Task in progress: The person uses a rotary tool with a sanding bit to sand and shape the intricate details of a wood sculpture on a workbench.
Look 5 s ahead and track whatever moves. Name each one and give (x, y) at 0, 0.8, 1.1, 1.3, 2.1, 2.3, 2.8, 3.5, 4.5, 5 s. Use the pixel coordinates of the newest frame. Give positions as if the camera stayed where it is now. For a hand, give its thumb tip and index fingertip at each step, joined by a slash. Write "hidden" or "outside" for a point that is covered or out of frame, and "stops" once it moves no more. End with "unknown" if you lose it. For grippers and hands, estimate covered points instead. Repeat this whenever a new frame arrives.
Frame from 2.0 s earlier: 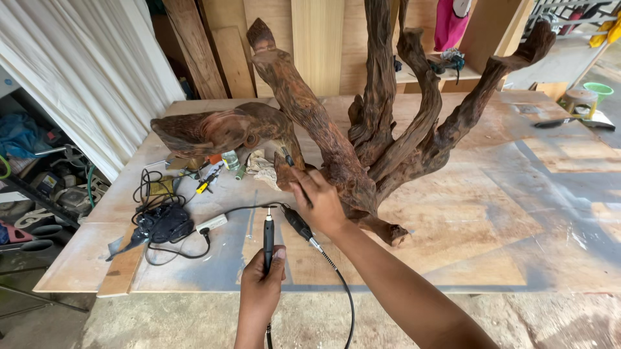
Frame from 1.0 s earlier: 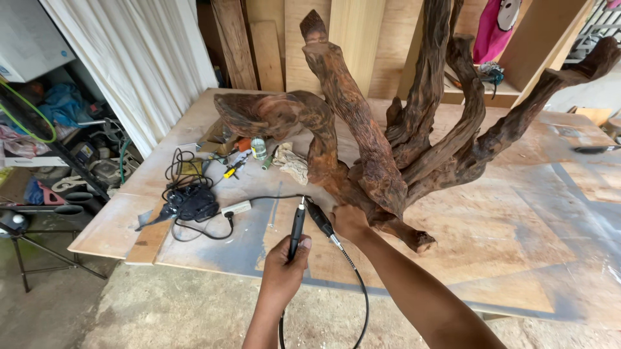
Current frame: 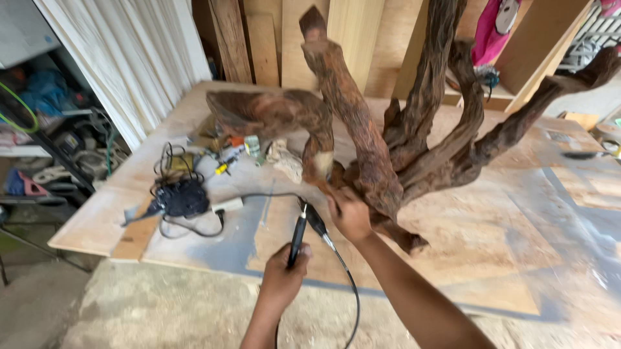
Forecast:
paintbrush with black handle: (326, 174) (361, 274) (373, 277) (379, 267) (384, 272) (378, 279) (379, 263) (371, 258) stops
rotary tool handpiece on flexible shaft: (298, 237) (348, 262) (359, 273) (366, 280) (380, 277) (375, 277) (376, 274) (371, 263) (350, 221) (339, 243)
black rotary tool motor body: (315, 221) (315, 221) (315, 221) (315, 221) (315, 221) (315, 221) (315, 221) (315, 221) (309, 208) (268, 194)
left hand: (307, 257)/(310, 263) (359, 282)/(359, 287) (374, 294)/(369, 290) (377, 301)/(373, 293) (384, 298)/(391, 296) (379, 298)/(387, 298) (381, 294)/(387, 301) (367, 284)/(370, 283) (316, 237)/(327, 239) (286, 216)/(286, 217)
right hand: (328, 201)/(325, 183) (370, 282)/(364, 278) (390, 286)/(380, 281) (402, 282)/(392, 274) (424, 301)/(412, 279) (418, 301)/(406, 291) (411, 284)/(402, 278) (375, 276)/(366, 276) (344, 229)/(341, 229) (331, 257)/(329, 258)

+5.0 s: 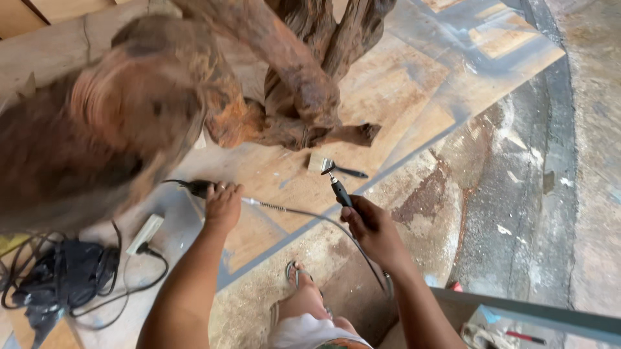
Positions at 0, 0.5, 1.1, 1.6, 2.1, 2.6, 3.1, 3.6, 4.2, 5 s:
rotary tool handpiece on flexible shaft: (343, 196) (261, 220) (299, 238) (470, 245) (481, 214) (353, 196) (270, 184) (282, 176) stops
black rotary tool motor body: (207, 190) (133, 187) (112, 182) (123, 180) (123, 180) (111, 187) (113, 203) stops
left hand: (243, 196)/(242, 197) (177, 192)/(184, 191) (155, 190)/(163, 188) (213, 235)/(235, 220) (253, 290)/(236, 296) (227, 348)/(210, 348) outside (207, 307)/(197, 322) (275, 308)/(263, 323) (188, 260)/(194, 255)
right hand: (348, 215)/(342, 215) (258, 248)/(267, 258) (296, 230)/(299, 228) (461, 257)/(455, 241) (478, 214)/(466, 219) (305, 188)/(302, 188) (272, 191)/(267, 190) (282, 181)/(280, 181) (298, 194)/(298, 181) (280, 178)/(281, 175)

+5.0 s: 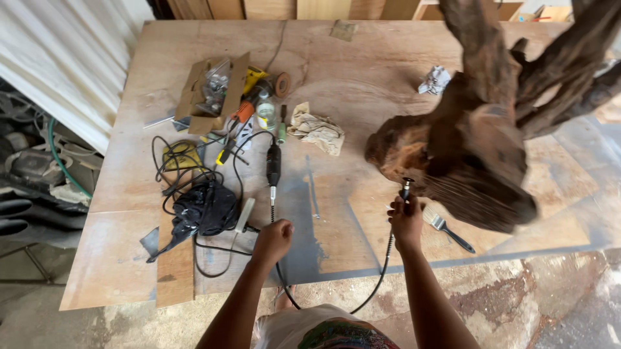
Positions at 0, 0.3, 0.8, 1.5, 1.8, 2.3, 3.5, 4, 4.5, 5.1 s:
rotary tool handpiece on flexible shaft: (405, 197) (404, 194) (373, 203) (320, 188) (326, 187) (327, 187) (335, 188) (344, 189) (358, 196) (364, 200)
black rotary tool motor body: (274, 164) (274, 164) (269, 152) (268, 150) (267, 149) (265, 147) (269, 148) stops
left hand: (292, 234)/(294, 231) (266, 193)/(269, 194) (279, 161)/(268, 161) (281, 160)/(270, 163) (276, 158)/(269, 163) (275, 157)/(270, 162) (272, 155)/(271, 158) (282, 167)/(269, 161) (278, 157)/(274, 159) (276, 156)/(275, 158)
right hand: (401, 199)/(401, 197) (401, 196)/(402, 197) (367, 210)/(368, 208) (316, 194)/(317, 191) (323, 194)/(324, 191) (322, 195)/(325, 192) (331, 195)/(332, 192) (341, 197)/(342, 195) (354, 205)/(356, 203) (358, 208)/(361, 206)

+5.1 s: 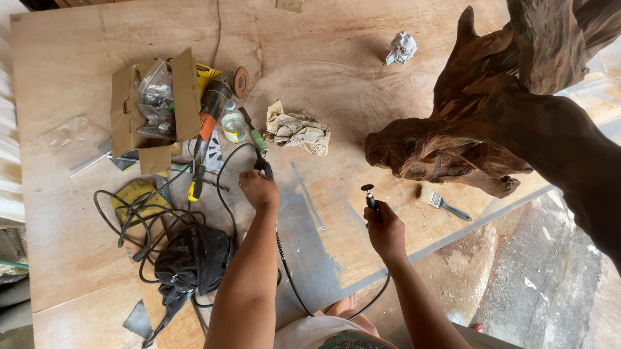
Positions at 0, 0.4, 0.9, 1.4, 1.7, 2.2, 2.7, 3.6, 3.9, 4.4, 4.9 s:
rotary tool handpiece on flexible shaft: (374, 206) (391, 205) (396, 192) (400, 179) (401, 183) (402, 180) (402, 181) (403, 181) (401, 181) (403, 181) (407, 185)
left hand: (261, 172)/(259, 174) (263, 171)/(263, 174) (272, 179)/(263, 170) (501, 244)/(498, 197) (620, 317)/(593, 274) outside (434, 172)/(445, 165) (353, 159)/(361, 141) (371, 164)/(369, 148) (368, 198)/(356, 184) (400, 207)/(383, 203)
right hand: (370, 216)/(370, 211) (387, 214)/(388, 209) (418, 192)/(403, 195) (400, 185)/(396, 181) (399, 191)/(396, 182) (400, 187)/(395, 182) (400, 187)/(395, 182) (402, 187)/(396, 182) (400, 186)/(391, 182) (402, 185)/(392, 182) (408, 184)/(400, 182)

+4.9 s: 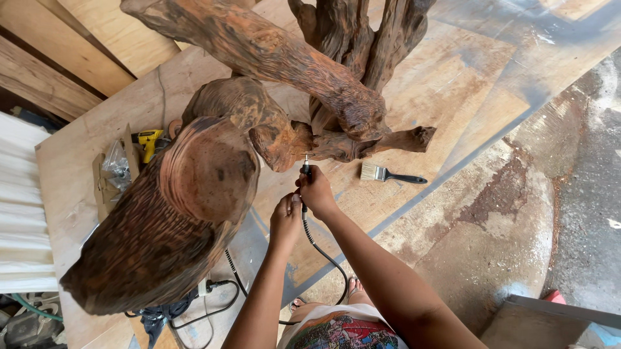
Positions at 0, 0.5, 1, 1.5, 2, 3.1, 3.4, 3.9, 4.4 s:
left hand: (298, 198)/(296, 198) (302, 215)/(296, 202) (303, 217)/(295, 205) (299, 220)/(290, 208) (300, 223)/(291, 211) (301, 215)/(295, 208) (298, 214)/(296, 208) (298, 214)/(298, 207) (305, 215)/(301, 203)

